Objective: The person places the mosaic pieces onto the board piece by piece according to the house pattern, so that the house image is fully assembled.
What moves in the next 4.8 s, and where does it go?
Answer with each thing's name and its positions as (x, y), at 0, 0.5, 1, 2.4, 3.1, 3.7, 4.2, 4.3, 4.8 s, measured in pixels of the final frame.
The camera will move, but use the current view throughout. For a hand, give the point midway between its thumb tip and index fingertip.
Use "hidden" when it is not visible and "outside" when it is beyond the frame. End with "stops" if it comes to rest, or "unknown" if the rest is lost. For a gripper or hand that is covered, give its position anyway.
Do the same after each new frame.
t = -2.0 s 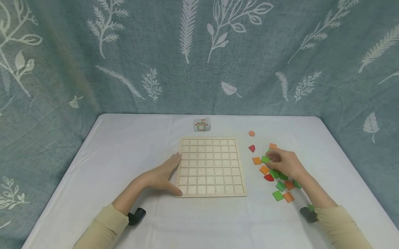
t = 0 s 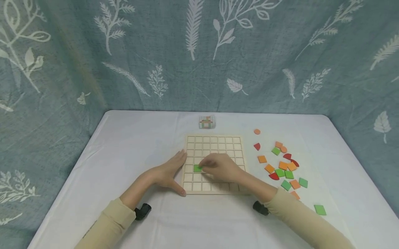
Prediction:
teal green square tile: (303, 183) (303, 183) hidden (258, 162) (203, 177) (197, 177) stops
right hand: (193, 166) (227, 163) (277, 169) (249, 162) (196, 176) (191, 176) (220, 161) (230, 158) (262, 150)

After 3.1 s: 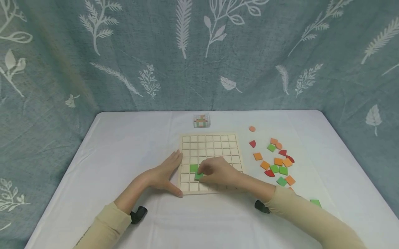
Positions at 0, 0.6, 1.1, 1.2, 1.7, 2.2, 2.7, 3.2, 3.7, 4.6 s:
light green square tile: (271, 147) (271, 147) (271, 147) (271, 147) (271, 147) (272, 147) (271, 148) (246, 150) (208, 179) (194, 186)
right hand: (191, 176) (186, 177) (216, 160) (225, 157) (257, 147) (264, 147) (262, 146) (238, 150) (202, 178) (191, 181)

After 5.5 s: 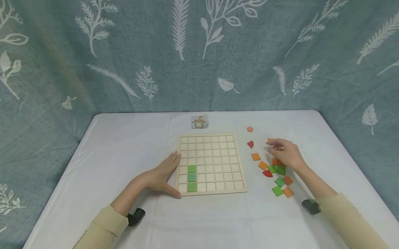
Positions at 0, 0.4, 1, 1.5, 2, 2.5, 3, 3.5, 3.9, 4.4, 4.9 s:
salmon orange square tile: (271, 141) (271, 141) (270, 142) (268, 143) (266, 142) (248, 145) (217, 173) (203, 186) stops
right hand: (257, 146) (262, 141) (257, 142) (260, 142) (258, 142) (240, 146) (210, 172) (198, 186) (196, 188) (202, 181) (248, 166)

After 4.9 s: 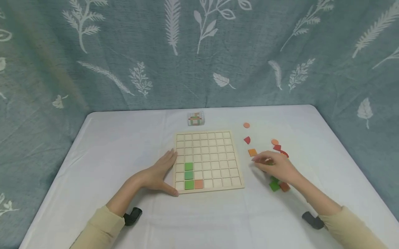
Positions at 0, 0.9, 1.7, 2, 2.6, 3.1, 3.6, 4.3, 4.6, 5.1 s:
salmon orange square tile: (284, 174) (283, 172) (225, 179) (212, 183) (208, 184) stops
light green square tile: (276, 165) (276, 165) (276, 165) (276, 165) (276, 165) (276, 163) (275, 162) (246, 162) (222, 166) (214, 165)
right hand: (244, 163) (272, 171) (218, 178) (205, 183) (203, 181) (244, 163) (266, 161) (238, 162) (215, 165) (208, 165)

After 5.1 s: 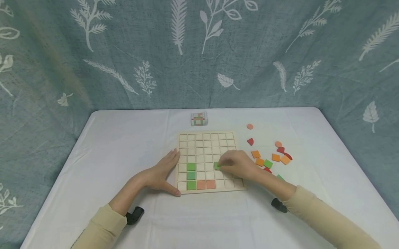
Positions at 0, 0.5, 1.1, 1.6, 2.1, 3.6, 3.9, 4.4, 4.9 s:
teal green square tile: (279, 179) (279, 179) (279, 179) (274, 174) (268, 172) (219, 174) stops
right hand: (211, 165) (232, 157) (266, 173) (263, 172) (260, 171) (225, 167) (250, 163) (260, 163) (258, 164)

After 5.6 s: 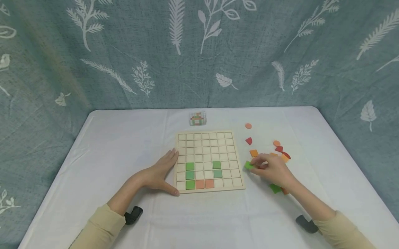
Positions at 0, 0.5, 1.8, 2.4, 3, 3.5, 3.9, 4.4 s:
light green square tile: (249, 166) (226, 180) (218, 183) stops
bright orange square tile: (274, 157) (274, 157) (274, 157) (274, 157) (273, 156) (273, 157) (259, 152) (215, 156)
right hand: (241, 166) (221, 180) (213, 182) (238, 167) (264, 158) (264, 156) (250, 153) (207, 156)

